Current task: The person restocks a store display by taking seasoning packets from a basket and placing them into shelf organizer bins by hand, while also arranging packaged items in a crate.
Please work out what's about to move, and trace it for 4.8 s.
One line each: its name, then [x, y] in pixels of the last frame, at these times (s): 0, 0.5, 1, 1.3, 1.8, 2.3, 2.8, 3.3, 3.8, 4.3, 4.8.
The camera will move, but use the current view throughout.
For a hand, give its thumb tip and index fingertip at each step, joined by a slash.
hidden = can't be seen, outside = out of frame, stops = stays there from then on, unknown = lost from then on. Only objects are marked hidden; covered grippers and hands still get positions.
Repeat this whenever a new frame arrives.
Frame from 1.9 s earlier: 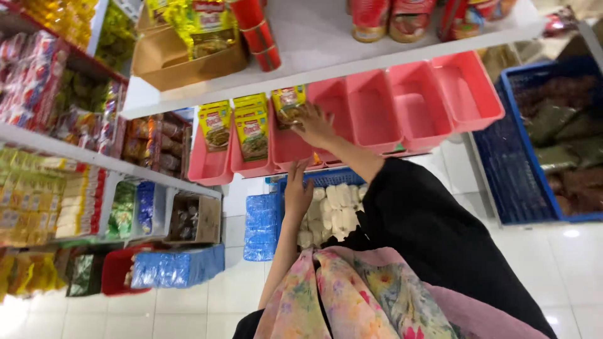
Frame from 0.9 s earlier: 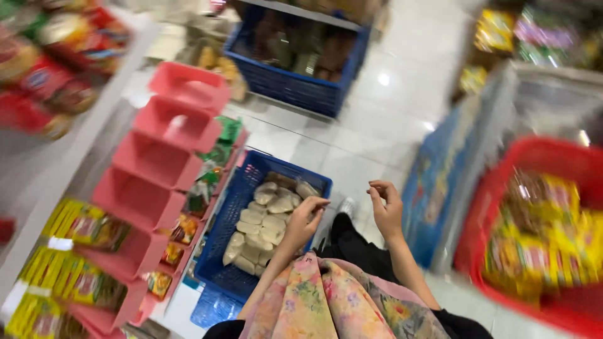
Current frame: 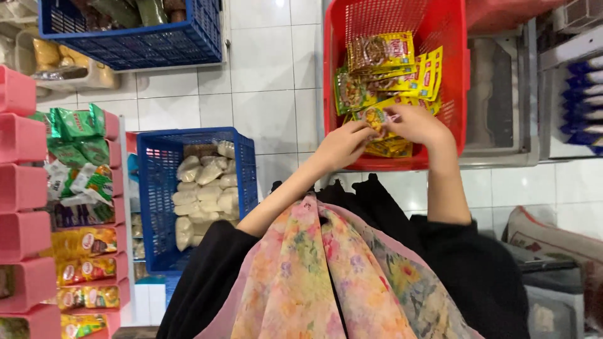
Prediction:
yellow Racik Sayur Asem packet: [375, 120] [363, 114] [356, 111] [355, 122] [255, 178] [126, 218] [92, 255] [12, 262] outside outside outside
left hand: [362, 145]/[374, 135] [362, 135]/[360, 131] [363, 139]/[361, 131] [345, 149]/[318, 110] [248, 183]/[255, 173] [157, 243]/[168, 223] [110, 257]/[118, 240] [64, 264]/[46, 270] [41, 272]/[10, 287] [52, 270]/[19, 276] [124, 253]/[116, 249]
right hand: [386, 124]/[384, 111] [371, 108]/[371, 103] [365, 111]/[365, 103] [365, 127]/[361, 114] [242, 197]/[227, 175] [147, 282]/[103, 273] [105, 228]/[87, 223] [40, 234]/[12, 227] outside outside [83, 174]/[81, 173]

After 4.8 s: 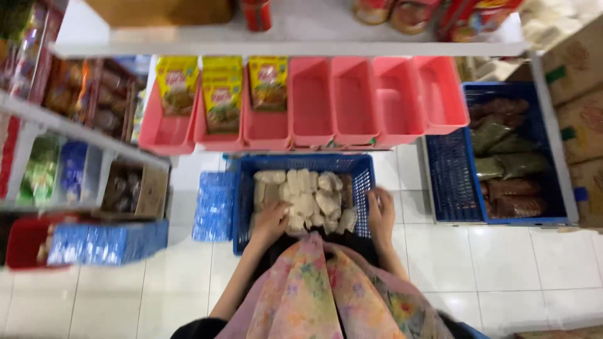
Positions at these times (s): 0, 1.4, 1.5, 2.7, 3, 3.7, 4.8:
yellow Racik Sayur Asem packet: hidden hidden hidden outside outside outside [318, 212]
left hand: [286, 216]/[290, 206] [332, 333]/[339, 327] outside outside outside outside [282, 239]/[296, 227]
right hand: [371, 198]/[371, 193] outside outside outside outside outside [316, 300]/[326, 282]

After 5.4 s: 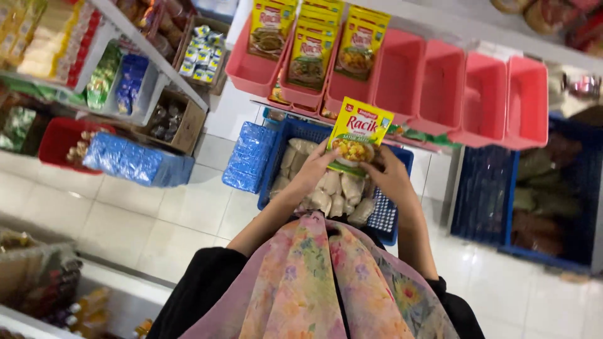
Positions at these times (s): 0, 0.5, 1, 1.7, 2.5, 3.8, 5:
yellow Racik Sayur Asem packet: [358, 137] [358, 47] [363, 39] [365, 54] stops
left hand: [337, 148]/[342, 137] [349, 120]/[346, 102] [355, 123]/[348, 96] [354, 133]/[354, 109] [398, 261]/[411, 256] outside [426, 297]/[429, 298]
right hand: [363, 165]/[370, 148] [364, 68]/[380, 47] [342, 61]/[344, 59] [362, 93]/[358, 81] [422, 330]/[434, 326] outside outside

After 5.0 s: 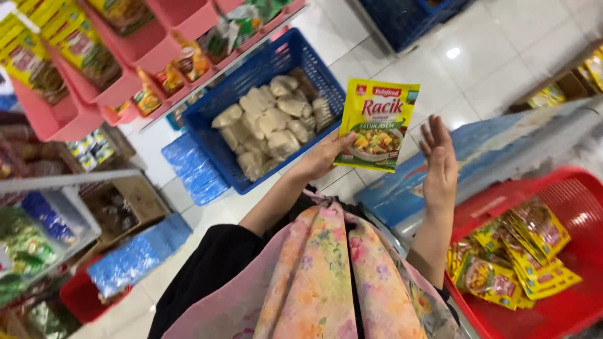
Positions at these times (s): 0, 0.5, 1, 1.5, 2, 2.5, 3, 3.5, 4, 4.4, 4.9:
yellow Racik Sayur Asem packet: [377, 125] [279, 97] [191, 21] outside outside outside [122, 4] stops
yellow Racik Sayur Asem packet: hidden hidden hidden hidden hidden hidden hidden hidden hidden [602, 324] [513, 284]
left hand: [352, 135]/[362, 131] [285, 131]/[279, 109] [199, 71]/[182, 61] [193, 60]/[170, 35] [202, 62]/[179, 43] [229, 103]/[203, 87] [284, 190]/[266, 195] [347, 230]/[331, 239] [559, 307]/[550, 321] [525, 267]/[521, 277] [503, 246]/[499, 259]
right hand: [436, 147]/[438, 120] [297, 123]/[293, 91] [215, 47]/[214, 23] [118, 0]/outside [137, 25]/[137, 33] [144, 40]/[143, 42] [170, 59]/[145, 44] [278, 185]/[263, 186] [480, 311]/[482, 325] [518, 298]/[518, 312] [459, 268]/[453, 277]

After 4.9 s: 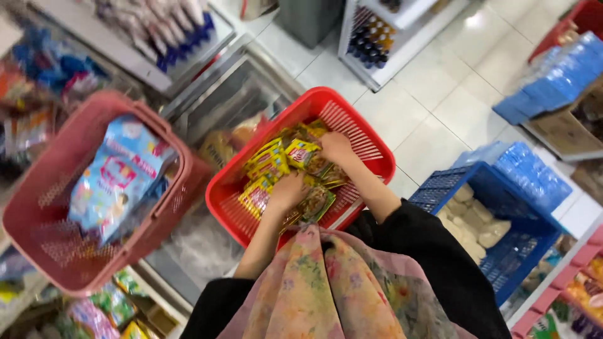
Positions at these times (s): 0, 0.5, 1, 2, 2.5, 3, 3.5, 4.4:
yellow Racik Sayur Asem packet: [306, 157] [436, 156] [589, 215] outside outside outside outside outside
left hand: [308, 188]/[303, 173] [416, 183]/[417, 159] [570, 229]/[577, 210] outside outside outside [532, 189]/[543, 184] [323, 200]/[321, 188]
right hand: [321, 153]/[323, 144] [433, 162]/[432, 142] [523, 220]/[529, 205] outside outside outside [574, 232]/[581, 227] [367, 186]/[363, 177]

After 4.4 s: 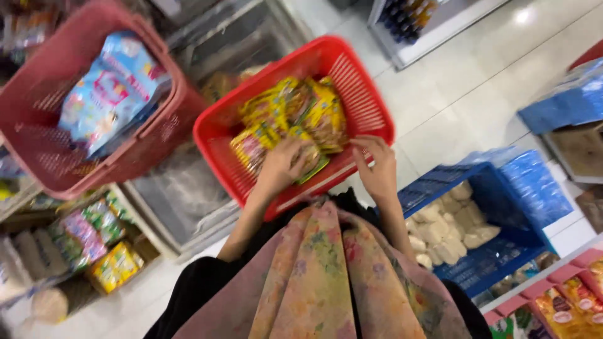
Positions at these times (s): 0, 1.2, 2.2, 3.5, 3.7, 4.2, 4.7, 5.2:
yellow Racik packet with brown food picture: [254, 148] [252, 142] [459, 258] outside outside outside outside hidden
left hand: [310, 157]/[310, 144] [282, 184]/[277, 182] [411, 251]/[426, 236] outside outside outside outside [491, 243]/[500, 243]
right hand: [356, 150]/[354, 140] [270, 151]/[277, 145] [405, 251]/[444, 237] outside outside outside outside [525, 290]/[540, 288]

